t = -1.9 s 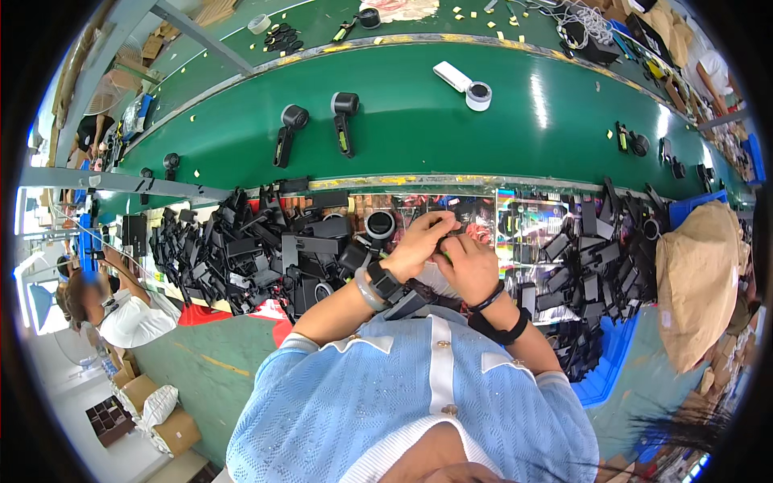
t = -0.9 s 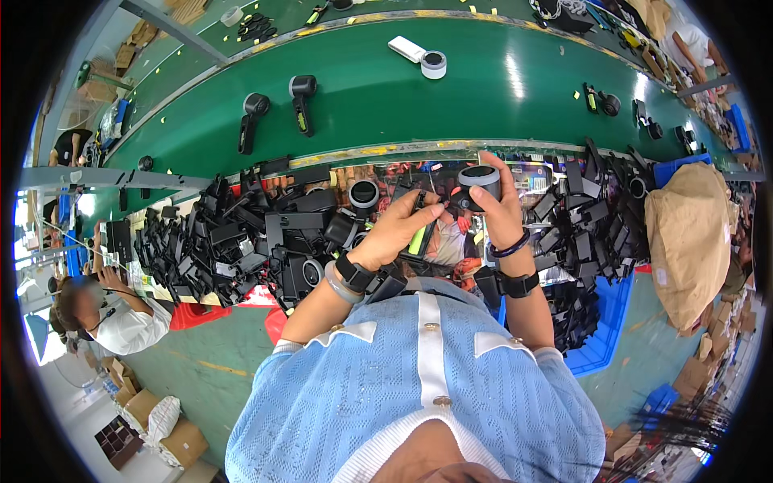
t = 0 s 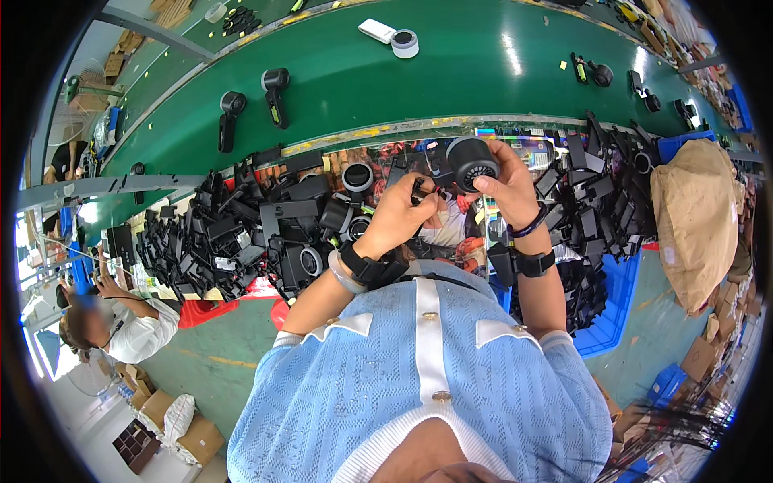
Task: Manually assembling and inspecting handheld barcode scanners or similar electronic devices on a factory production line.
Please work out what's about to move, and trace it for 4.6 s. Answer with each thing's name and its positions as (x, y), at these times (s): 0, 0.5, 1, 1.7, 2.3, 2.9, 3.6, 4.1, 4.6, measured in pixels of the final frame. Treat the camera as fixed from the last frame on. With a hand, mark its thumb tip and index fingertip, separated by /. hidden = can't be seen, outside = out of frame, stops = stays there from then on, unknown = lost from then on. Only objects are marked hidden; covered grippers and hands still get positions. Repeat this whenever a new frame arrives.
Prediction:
black handheld fan: (447, 179) (466, 191) (469, 157) (395, 151) (397, 100) (332, 64) (290, 84) stops
black plastic handle cover: hidden hidden (539, 178) (416, 188) (415, 150) hidden hidden hidden hidden
left hand: (434, 197)/(433, 190) (455, 207)/(453, 201) (412, 149)/(420, 153) (379, 140)/(397, 141) (392, 129)/(382, 106) (359, 88)/(346, 85) (238, 143)/(231, 152) (236, 150)/(234, 154) (204, 171)/(209, 162)
right hand: (476, 179)/(475, 144) (459, 194)/(453, 156) (530, 182)/(556, 183) (424, 202)/(421, 195) (436, 156)/(423, 151) (466, 167)/(460, 163) (458, 176)/(456, 174) (450, 187)/(447, 184) (413, 208)/(409, 193)

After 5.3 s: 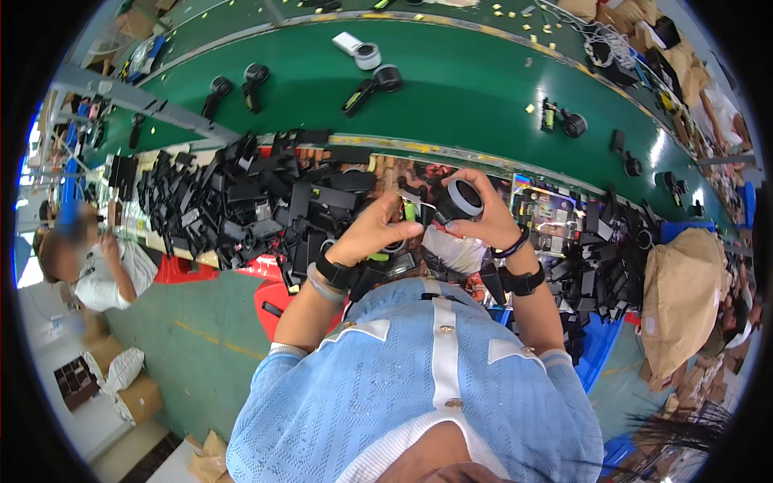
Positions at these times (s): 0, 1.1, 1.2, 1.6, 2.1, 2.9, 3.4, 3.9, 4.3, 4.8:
black handheld fan: (437, 209) (501, 206) (500, 207) (503, 227) (494, 245) (464, 210) (475, 177) (451, 107) (400, 82) (414, 73)
black handheld fan: (563, 121) (563, 121) (563, 121) (563, 121) (563, 121) (563, 121) (563, 121) (563, 121) (502, 90) (529, 139)
black plastic handle cover: hidden hidden hidden hidden hidden (473, 240) (475, 209) (455, 135) hidden hidden
left hand: (422, 227)/(423, 193) (480, 216)/(479, 211) (477, 216)/(477, 212) (484, 254)/(473, 233) (482, 263)/(477, 235) (459, 185)/(467, 192) (468, 178)/(464, 150) (445, 109)/(442, 97) (399, 92)/(376, 76) (458, 121)/(492, 157)
right hand: (449, 231)/(453, 181) (509, 225)/(524, 191) (507, 228)/(522, 192) (511, 244)/(503, 197) (491, 283)/(509, 236) (481, 246)/(477, 230) (486, 226)/(470, 218) (474, 147)/(474, 142) (488, 110)/(511, 99) (520, 174)/(525, 134)

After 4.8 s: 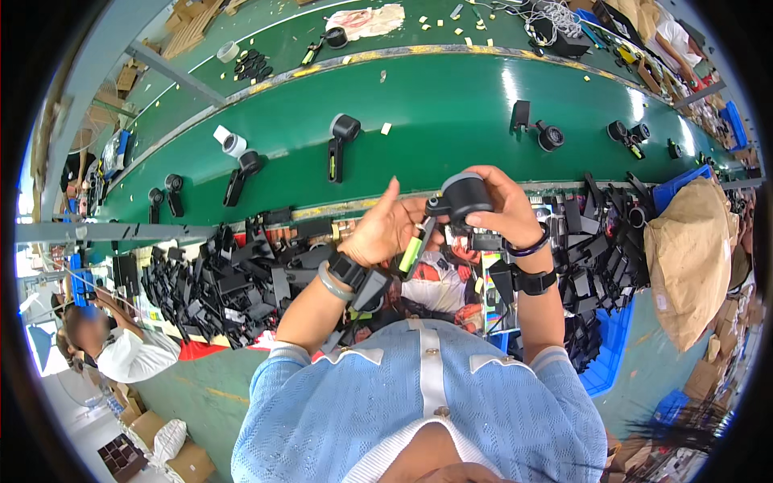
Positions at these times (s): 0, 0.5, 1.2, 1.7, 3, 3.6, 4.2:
black handheld fan: (442, 210) (447, 282) (443, 267) (459, 265) (418, 244) (423, 183) (354, 140)
black handheld fan: (537, 129) (537, 129) (537, 129) (537, 129) (537, 129) (537, 129) (468, 126)
black plastic handle cover: hidden hidden hidden hidden (429, 263) (425, 208) hidden
left hand: (396, 178)/(441, 202) (410, 245)/(442, 253) (435, 263)/(430, 252) (452, 254)/(454, 242) (422, 230)/(419, 216) (410, 178)/(407, 164) (387, 148)/(372, 122)
right hand: (467, 220)/(466, 171) (485, 265)/(481, 214) (464, 261)/(463, 216) (465, 229)/(456, 219) (452, 264)/(448, 243) (452, 222)/(448, 221) (467, 143)/(490, 123)

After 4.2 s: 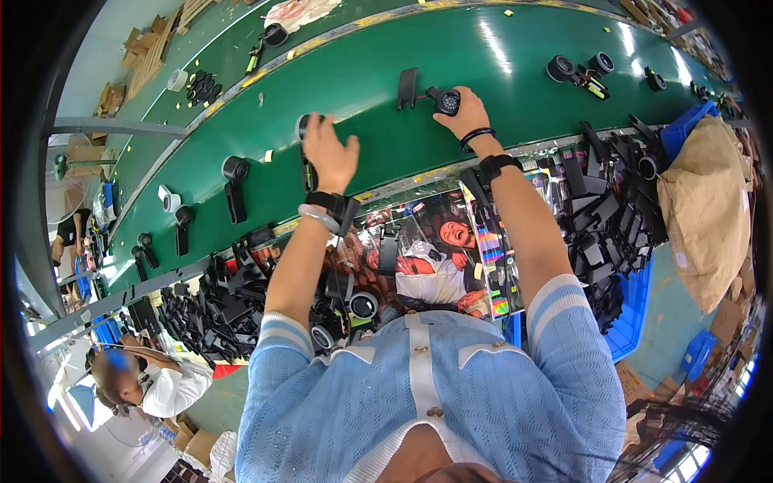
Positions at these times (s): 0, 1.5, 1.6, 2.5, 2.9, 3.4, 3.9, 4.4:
black handheld fan: (308, 145) (255, 212) stops
black handheld fan: (432, 97) (431, 368) (431, 370) (460, 353) (434, 292) (405, 265) (378, 257) (378, 154)
black plastic handle cover: hidden hidden hidden hidden (491, 196) (435, 222) (417, 247) (407, 169)
left hand: (352, 139)/(329, 116) (434, 270)/(432, 237) (432, 271)/(433, 240) (457, 289)/(454, 267) (427, 245)/(432, 234) (400, 217)/(416, 216) (394, 216)/(395, 203) (384, 148)/(377, 136)
right hand: (440, 113)/(461, 85) (481, 256)/(486, 192) (481, 255)/(487, 192) (464, 263)/(442, 222) (487, 199)/(497, 179) (449, 245)/(446, 228) (430, 282)/(442, 234) (431, 175)/(433, 167)

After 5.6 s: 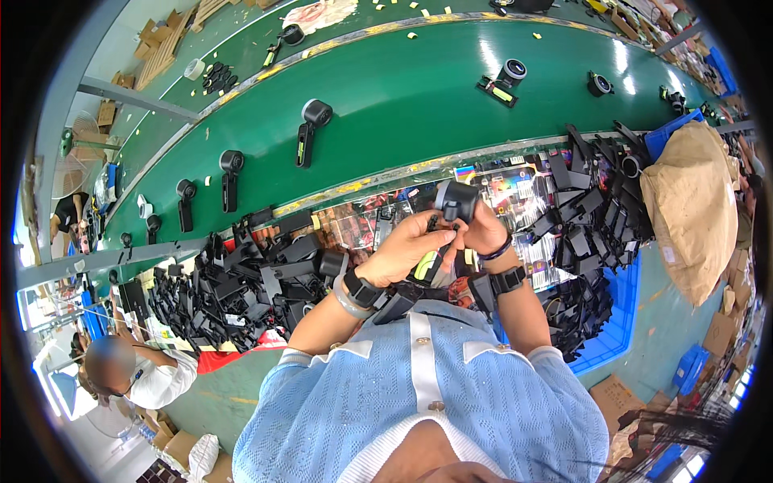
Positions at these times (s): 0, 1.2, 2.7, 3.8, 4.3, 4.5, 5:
black handheld fan: (444, 222) (450, 192) (332, 118) (250, 154) stops
black handheld fan: (505, 82) (505, 82) (455, 87) (447, 200) (444, 189) (456, 194) (435, 181)
left hand: (451, 232)/(462, 227) (432, 196)/(436, 191) (336, 127)/(318, 120) (434, 223)/(436, 214) (436, 221)/(435, 214) (453, 247)/(447, 229) (414, 181)/(423, 185)
right hand: (484, 203)/(450, 191) (544, 167)/(563, 155) (451, 110)/(470, 101) (478, 208)/(463, 170) (464, 193)/(469, 160) (455, 220)/(442, 195) (567, 183)/(562, 171)

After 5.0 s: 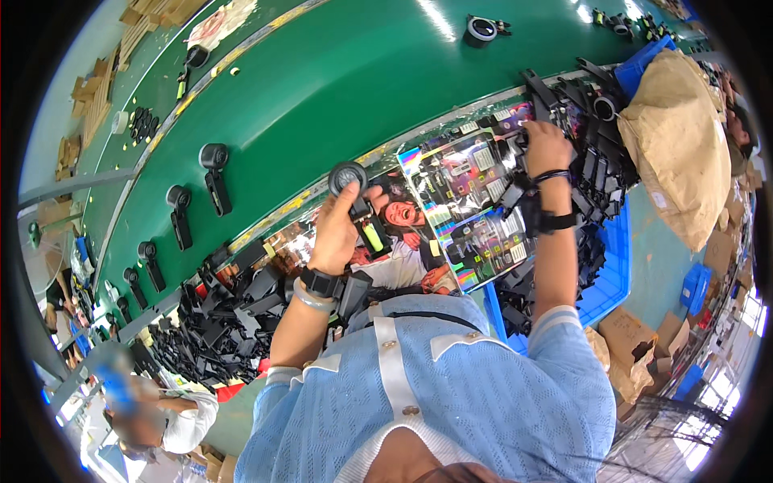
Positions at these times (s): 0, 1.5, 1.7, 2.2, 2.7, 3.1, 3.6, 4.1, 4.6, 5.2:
black handheld fan: (358, 205) (294, 150) (256, 132) (217, 178) stops
black handheld fan: (486, 30) (486, 30) (486, 30) (370, 102) (365, 234) (353, 246) (358, 237) (375, 244) (358, 229) (319, 248)
black plastic handle cover: (539, 115) (344, 155) hidden hidden hidden hidden hidden hidden hidden hidden
black plastic handle cover: hidden hidden hidden hidden hidden hidden hidden hidden (512, 195) (390, 235)
left hand: (352, 185)/(365, 183) (317, 142)/(305, 128) (272, 139)/(248, 129) (301, 127)/(309, 127) (403, 261)/(386, 225) (361, 235)/(370, 216) (378, 224)/(384, 219) (398, 251)/(403, 243) (356, 209)/(356, 199) (336, 194)/(346, 189)
right hand: (533, 138)/(525, 126) (366, 149)/(358, 148) (433, 75)/(442, 52) (397, 132)/(384, 93) (437, 186)/(393, 176) (407, 220)/(403, 175) (407, 212)/(406, 170) (409, 214)/(385, 187) (502, 210)/(506, 207) (393, 236)/(384, 221)

